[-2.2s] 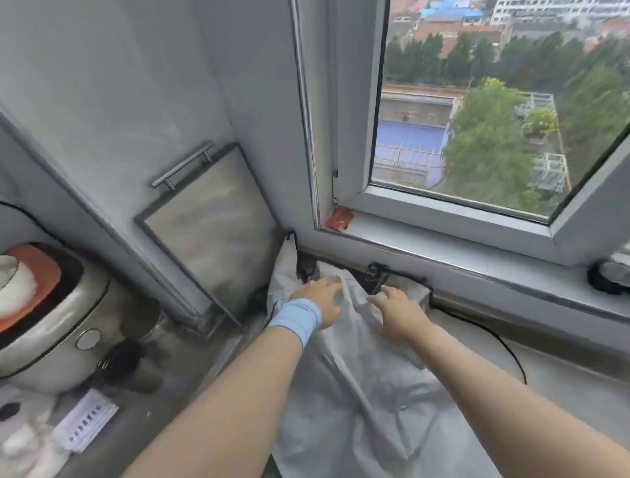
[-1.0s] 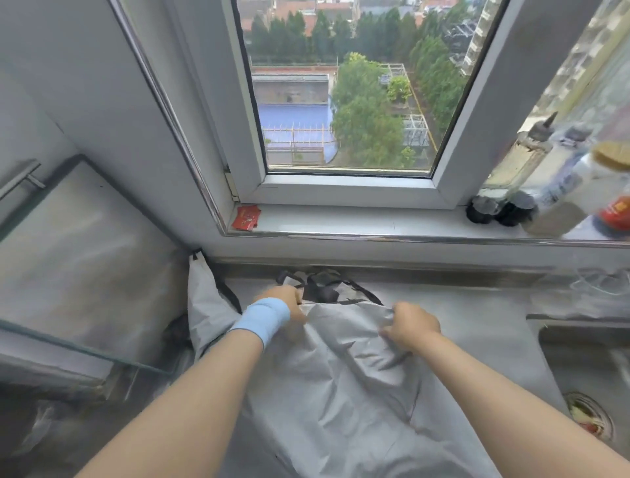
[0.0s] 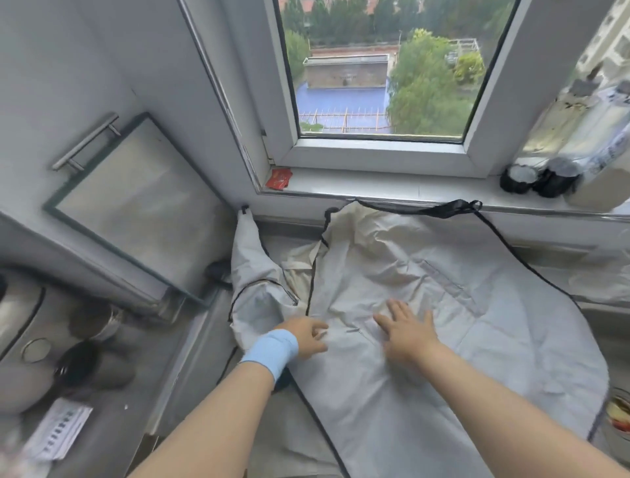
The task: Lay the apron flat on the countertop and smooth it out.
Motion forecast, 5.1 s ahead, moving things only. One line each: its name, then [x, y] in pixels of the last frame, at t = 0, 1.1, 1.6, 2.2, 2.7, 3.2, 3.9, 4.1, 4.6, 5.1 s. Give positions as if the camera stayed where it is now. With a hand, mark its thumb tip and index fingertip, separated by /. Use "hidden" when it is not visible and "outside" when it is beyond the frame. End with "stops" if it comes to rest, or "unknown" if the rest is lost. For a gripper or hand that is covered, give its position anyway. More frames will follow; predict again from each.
beige and silver apron with black trim: [423, 340] [366, 345] [378, 357] [373, 373] [386, 392] [436, 383] [400, 337] [380, 317] [356, 304] [359, 303]
left hand: [326, 343]/[325, 325] [255, 291]/[245, 275] [286, 445]/[258, 441] [271, 443]/[260, 438] outside/[278, 463] [417, 439]/[397, 388] [270, 293]/[284, 277] [264, 282]/[261, 270] [248, 262]/[256, 249] [253, 240]/[269, 221]
right hand: [385, 336]/[378, 311] [395, 398]/[386, 360] [388, 433]/[366, 406] [398, 475]/[377, 462] outside/[354, 466] [464, 390]/[448, 369] [359, 305]/[357, 301] [281, 296]/[290, 276] [272, 277]/[272, 288] [284, 266]/[293, 274]

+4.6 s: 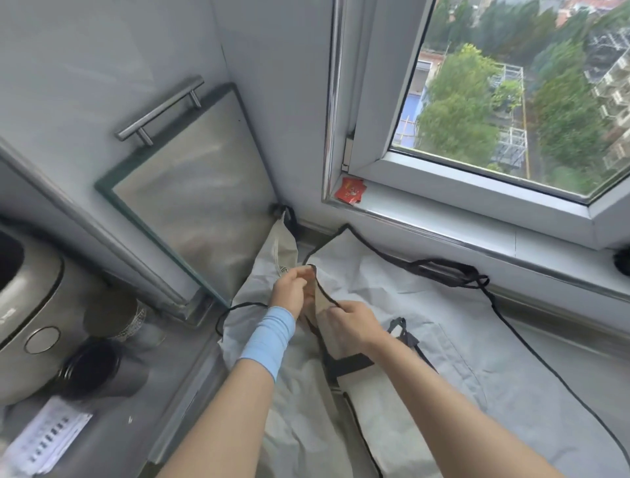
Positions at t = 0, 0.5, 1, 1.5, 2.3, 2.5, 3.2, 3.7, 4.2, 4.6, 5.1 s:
beige and silver apron with black trim: [433, 375] [443, 379] [416, 357] [415, 355] [459, 397] [457, 407] [462, 453] [439, 461] [446, 456] [464, 477] outside
left hand: [304, 285]/[316, 272] [319, 263]/[340, 244] [310, 257]/[321, 257] [307, 255]/[322, 236] [344, 332]/[352, 314] [372, 382]/[356, 385] [353, 398]/[352, 371] outside/[388, 430] outside outside outside
right hand: [330, 311]/[329, 325] [350, 303]/[364, 319] [324, 250]/[297, 222] [337, 258]/[338, 240] [442, 378]/[439, 326] [446, 396]/[449, 348] outside/[465, 451] outside/[463, 462] outside outside outside

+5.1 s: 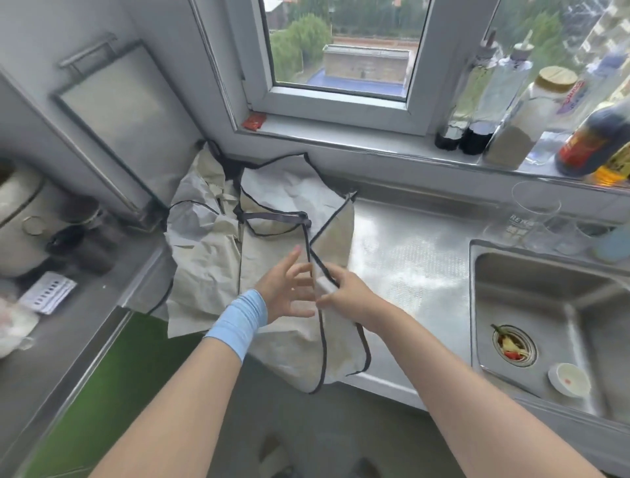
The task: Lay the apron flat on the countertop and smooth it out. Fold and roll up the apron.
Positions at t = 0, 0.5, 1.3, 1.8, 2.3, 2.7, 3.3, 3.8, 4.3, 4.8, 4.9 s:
beige and silver apron with black trim: [300, 271] [283, 272] [322, 289] [326, 296] [308, 293] [287, 289] [283, 279] [286, 260] [283, 237] [284, 243] [285, 243]
left hand: [301, 250]/[320, 269] [315, 276]/[326, 279] [304, 364]/[308, 358] [346, 406]/[344, 409] [342, 375]/[346, 363] [280, 312]/[274, 314] [273, 248]/[278, 239] [270, 224]/[274, 217] [266, 200]/[264, 200] [237, 198]/[231, 199] [239, 199]/[230, 201]
right hand: [316, 303]/[304, 269] [346, 275]/[326, 290] [405, 380]/[408, 374] [417, 374]/[413, 362] [374, 349]/[354, 335] [290, 332]/[287, 327] [310, 254]/[298, 253] [318, 210]/[315, 203] [273, 205]/[271, 208] [307, 188]/[320, 182] [305, 194]/[309, 190]

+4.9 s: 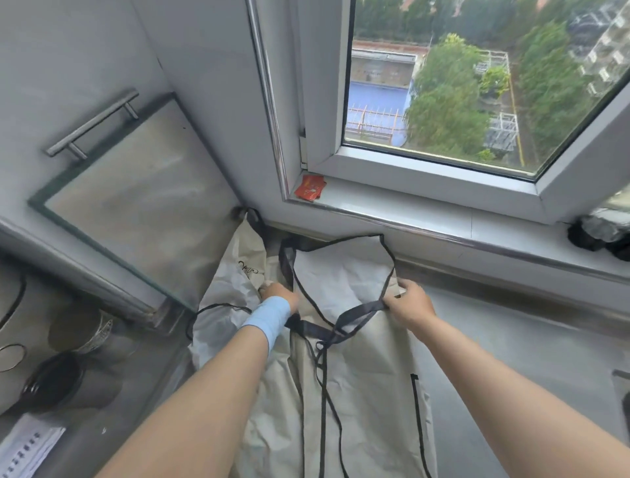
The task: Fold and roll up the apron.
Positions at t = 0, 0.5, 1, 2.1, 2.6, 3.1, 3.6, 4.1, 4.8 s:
beige and silver apron with black trim: [359, 370] [440, 380] [435, 404] [471, 406] [489, 406] [474, 391] [467, 401] [477, 406] [476, 416]
left hand: [292, 297]/[276, 293] [384, 272]/[388, 258] [342, 325]/[339, 284] [412, 340]/[417, 331] [433, 334]/[431, 331] [431, 347]/[421, 327] [411, 326]/[419, 321] [432, 316]/[433, 317] [412, 303]/[431, 306]
right hand: [387, 300]/[386, 288] [500, 291]/[521, 281] [409, 350]/[424, 317] [525, 370]/[527, 374] [439, 298]/[445, 307] [452, 266]/[446, 264] [475, 370]/[469, 362] [470, 372]/[473, 352] [489, 332]/[491, 304]

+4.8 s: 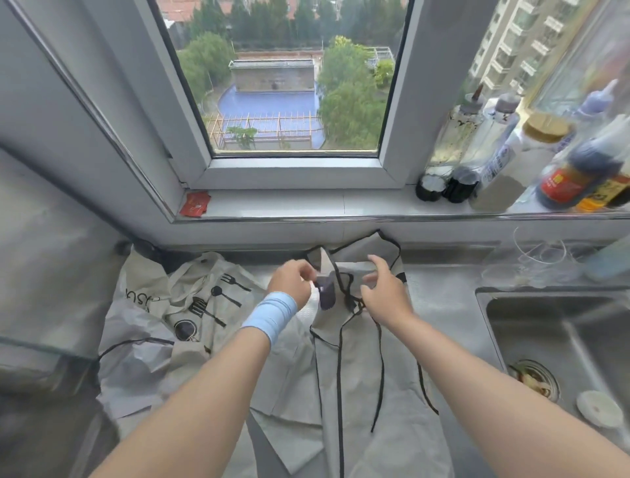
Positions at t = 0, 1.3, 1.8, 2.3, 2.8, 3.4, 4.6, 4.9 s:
beige and silver apron with black trim: [369, 360] [374, 384] [383, 403] [390, 428] [409, 440] [422, 422] [395, 391] [391, 381]
left hand: [301, 284]/[317, 281] [356, 368]/[370, 352] [349, 433]/[363, 430] outside outside/[362, 463] [351, 395]/[354, 414] [319, 302]/[316, 308] [323, 294]/[312, 302]
right hand: [367, 288]/[366, 264] [406, 372]/[389, 341] [424, 454]/[406, 423] outside outside [473, 410]/[475, 405] [399, 302]/[388, 294] [390, 279]/[402, 290]

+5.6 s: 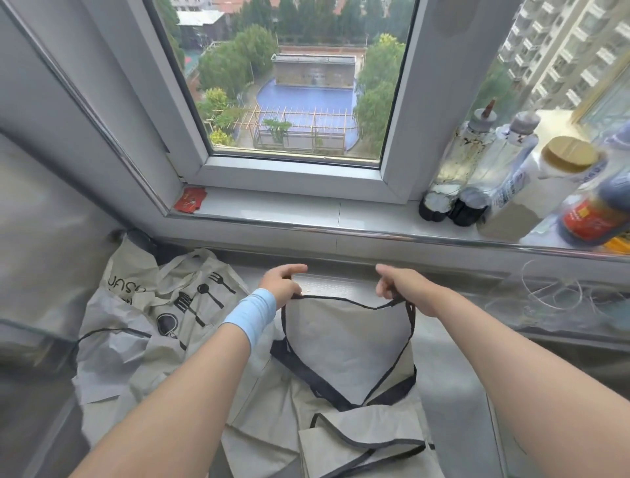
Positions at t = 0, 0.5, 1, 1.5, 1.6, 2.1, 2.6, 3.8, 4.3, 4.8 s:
beige and silver apron with black trim: [356, 399] [355, 398] [356, 400] [354, 398] [355, 400] [362, 411] [351, 363] [361, 377] [359, 376] [357, 381]
left hand: [296, 292]/[307, 271] [270, 264]/[295, 247] [268, 266]/[291, 262] [262, 270]/[264, 256] [294, 293]/[304, 288] [322, 351]/[324, 351] [296, 296]/[298, 280] [339, 360]/[344, 348] [350, 420]/[349, 401] outside/[342, 434]
right hand: [374, 271]/[379, 297] [396, 315]/[402, 326] [408, 234]/[404, 237] [397, 270]/[380, 259] [391, 303]/[374, 308] [394, 336]/[387, 337] [393, 289]/[379, 279] [398, 343]/[396, 323] [372, 452]/[363, 411] [388, 471]/[382, 449]

